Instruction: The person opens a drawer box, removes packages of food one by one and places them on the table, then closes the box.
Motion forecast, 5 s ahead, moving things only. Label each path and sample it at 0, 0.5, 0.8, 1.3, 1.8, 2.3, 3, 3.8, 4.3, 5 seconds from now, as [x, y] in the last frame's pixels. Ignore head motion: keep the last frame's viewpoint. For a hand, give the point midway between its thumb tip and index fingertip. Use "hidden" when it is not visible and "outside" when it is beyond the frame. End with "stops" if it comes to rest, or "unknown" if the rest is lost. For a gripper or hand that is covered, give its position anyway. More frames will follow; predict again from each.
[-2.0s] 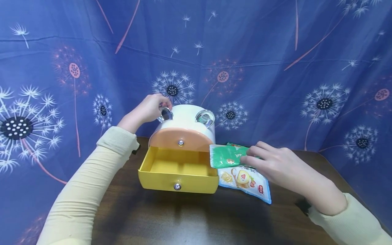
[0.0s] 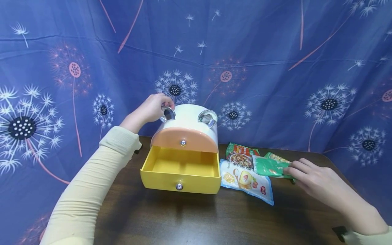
plain green food pouch: hidden [269, 169] [279, 172] [285, 178] [287, 181] [289, 182] [289, 182] [289, 185] [290, 184] [320, 190]
right hand: [295, 177] [298, 181] [301, 182] [306, 186] [307, 188] [305, 189] [308, 194] [310, 197] [306, 199] [298, 191]

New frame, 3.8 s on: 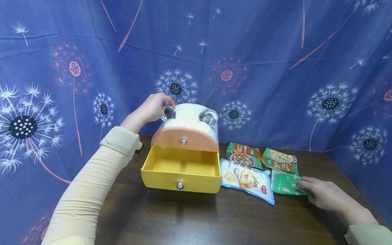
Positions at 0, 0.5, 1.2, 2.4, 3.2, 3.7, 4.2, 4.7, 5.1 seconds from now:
plain green food pouch: [291, 184] [291, 184] [305, 188] stops
right hand: [310, 196] [307, 198] [299, 190] [278, 181] [263, 179] [254, 178] [242, 178] [230, 179] [221, 180]

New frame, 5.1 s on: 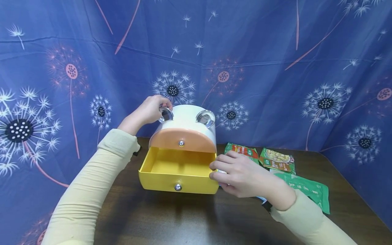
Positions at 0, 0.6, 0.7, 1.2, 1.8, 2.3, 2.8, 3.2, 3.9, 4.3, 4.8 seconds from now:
yellow drawer: [179, 172] [179, 172] [179, 172] [179, 172] [179, 172] [179, 172] [179, 171] [179, 171] [179, 168] [180, 166] [180, 164]
right hand: [218, 180] [206, 185] [204, 185] [195, 190] [182, 193] [176, 195] [177, 194] [178, 193] [178, 188] [177, 183] [178, 179]

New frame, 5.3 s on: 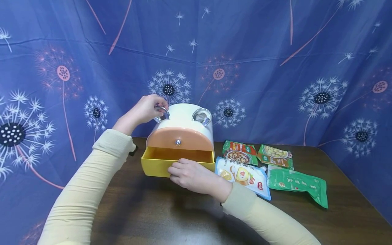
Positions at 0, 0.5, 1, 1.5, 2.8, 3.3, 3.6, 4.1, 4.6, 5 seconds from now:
right hand: [176, 176] [175, 176] [175, 173] [179, 169] [179, 164] [176, 168] [176, 172] [180, 179] stops

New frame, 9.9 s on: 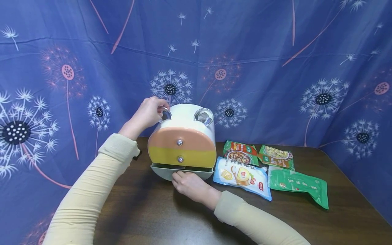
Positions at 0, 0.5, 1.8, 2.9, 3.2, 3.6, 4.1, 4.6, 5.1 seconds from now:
left hand: [165, 111] [166, 111] [172, 111] [173, 112] stops
right hand: [179, 180] [180, 180] [180, 185] [180, 186] [180, 186] [180, 187] [178, 188] stops

